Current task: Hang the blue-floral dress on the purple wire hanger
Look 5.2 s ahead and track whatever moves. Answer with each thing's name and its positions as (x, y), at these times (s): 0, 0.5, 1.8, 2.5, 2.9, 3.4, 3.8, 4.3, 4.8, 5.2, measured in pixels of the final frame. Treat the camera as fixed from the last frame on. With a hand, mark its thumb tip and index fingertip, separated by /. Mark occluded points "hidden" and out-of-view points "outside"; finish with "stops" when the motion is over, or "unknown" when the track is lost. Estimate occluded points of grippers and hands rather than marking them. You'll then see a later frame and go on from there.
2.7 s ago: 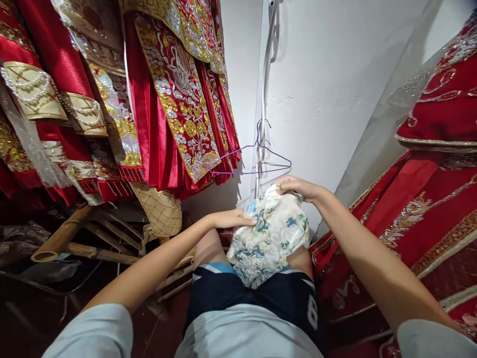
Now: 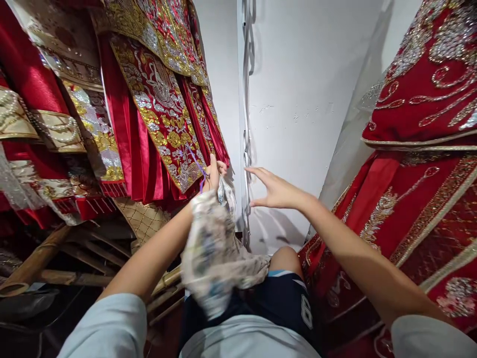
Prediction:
blue-floral dress: (215, 254) (239, 202) (249, 202) (249, 215) (246, 213) (252, 209) (251, 247) (253, 238) (237, 227) (244, 218)
purple wire hanger: (203, 176) (256, 157) (244, 167) stops
left hand: (215, 150)/(225, 169) (213, 165)/(225, 167) (251, 233)/(254, 229) (248, 205)/(252, 200) (241, 153)/(243, 156) (223, 191)/(219, 198) (261, 199)/(262, 203) (243, 241)/(240, 240) (201, 200)/(203, 199) (198, 186)/(198, 186)
right hand: (249, 208)/(240, 173) (281, 177)/(289, 169) (245, 225)/(248, 241) (252, 160)/(252, 166) (248, 175)/(255, 186) (250, 204)/(256, 215) (256, 190)/(250, 205) (262, 193)/(256, 192) (264, 188)/(258, 189) (274, 190)/(265, 189)

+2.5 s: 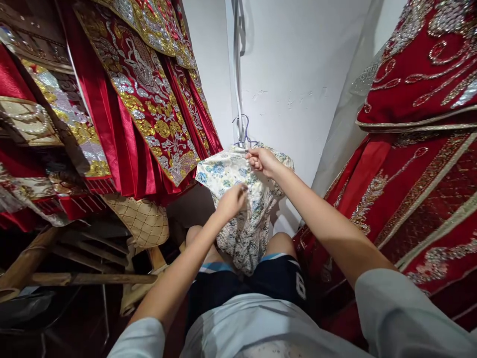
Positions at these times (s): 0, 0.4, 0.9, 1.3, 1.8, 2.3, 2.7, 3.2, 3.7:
blue-floral dress: (246, 204) (244, 203) (249, 198) (250, 235) (251, 226) (235, 217) (242, 207) (234, 206) (248, 207)
purple wire hanger: (245, 142) (245, 142) (245, 142) (245, 142) (245, 142) (245, 142) (245, 142) (252, 155) (247, 150)
left hand: (244, 194)/(248, 189) (235, 141)/(238, 144) (218, 182)/(215, 189) (258, 187)/(259, 191) (242, 229)/(239, 228) (197, 192)/(198, 191) (193, 177)/(192, 178) (204, 152)/(208, 152) (208, 154)/(211, 157)
right hand: (247, 148)/(247, 155) (244, 164)/(251, 175) (247, 193)/(253, 204) (252, 179)/(247, 195) (258, 181)/(253, 181) (259, 177)/(254, 178) (270, 178)/(261, 178) (264, 185)/(250, 184) (283, 161)/(283, 167)

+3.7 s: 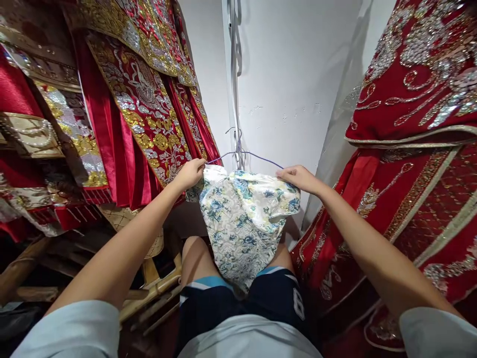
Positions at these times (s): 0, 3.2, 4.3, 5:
blue-floral dress: (243, 219) (233, 212) (238, 215) (233, 204)
purple wire hanger: (241, 164) (222, 166) stops
right hand: (278, 174)/(278, 179) (250, 222)/(253, 230) (241, 168)/(243, 173) (239, 201)/(242, 206)

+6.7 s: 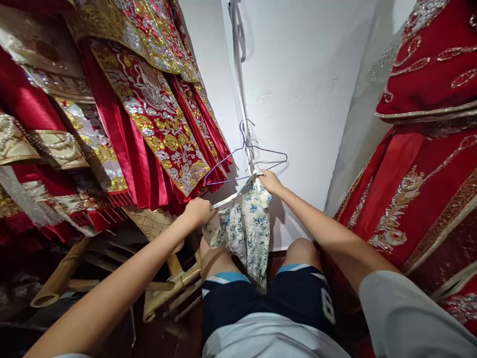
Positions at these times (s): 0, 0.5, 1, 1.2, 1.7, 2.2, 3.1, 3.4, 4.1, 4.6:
blue-floral dress: (246, 227) (255, 221) (255, 216) (258, 211) (261, 202) (257, 213) (207, 247) (243, 201) (249, 200) (256, 201)
purple wire hanger: (246, 163) (246, 163) (263, 160) (253, 156) (245, 142) (247, 154) (209, 185) (249, 148) (249, 159) (249, 159)
left hand: (214, 209)/(208, 212) (221, 181)/(219, 187) (222, 172)/(228, 170) (216, 170)/(221, 170) (205, 155)/(207, 159) (215, 167)/(212, 178) (235, 153)/(243, 162) unknown
right hand: (259, 175)/(255, 178) (275, 181)/(275, 182) (273, 181)/(270, 182) (295, 166)/(290, 148) (290, 145)/(290, 153) (294, 161)/(284, 167) (252, 209)/(249, 175) (276, 172)/(281, 148) (250, 223)/(259, 231) (267, 214)/(280, 226)

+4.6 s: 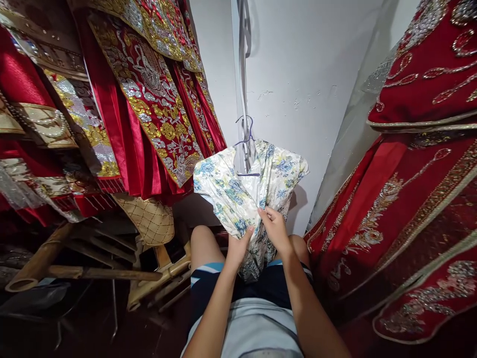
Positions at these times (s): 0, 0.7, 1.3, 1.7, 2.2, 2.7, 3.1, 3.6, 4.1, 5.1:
blue-floral dress: (250, 197) (250, 193) (247, 196) (249, 195) (250, 201) (249, 196) (253, 226) (255, 241) (236, 218) (240, 213)
left hand: (255, 227)/(244, 213) (256, 219)/(253, 212) (254, 226)/(255, 227) (254, 206)/(254, 202) (240, 149)/(241, 155) (208, 166)/(204, 176) (232, 185)/(232, 192) (261, 197)/(267, 199) (204, 204)/(204, 203) unknown
right hand: (259, 210)/(270, 222) (259, 210)/(262, 224) (255, 187)/(254, 195) (255, 152)/(252, 159) (249, 164)/(252, 173) (256, 185)/(257, 193) (260, 209)/(261, 218) (258, 204)/(252, 209) (257, 172)/(252, 166) (275, 181)/(269, 178)

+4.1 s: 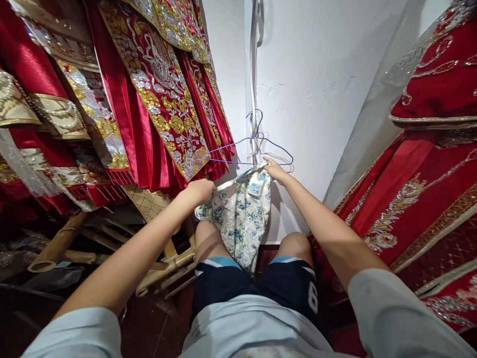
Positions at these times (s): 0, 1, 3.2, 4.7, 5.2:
blue-floral dress: (242, 214) (246, 209) (271, 198) (254, 197) (254, 199)
purple wire hanger: (252, 152) hidden (279, 142) (256, 151) (256, 151)
right hand: (265, 168)/(260, 161) (284, 178)/(277, 175) unknown

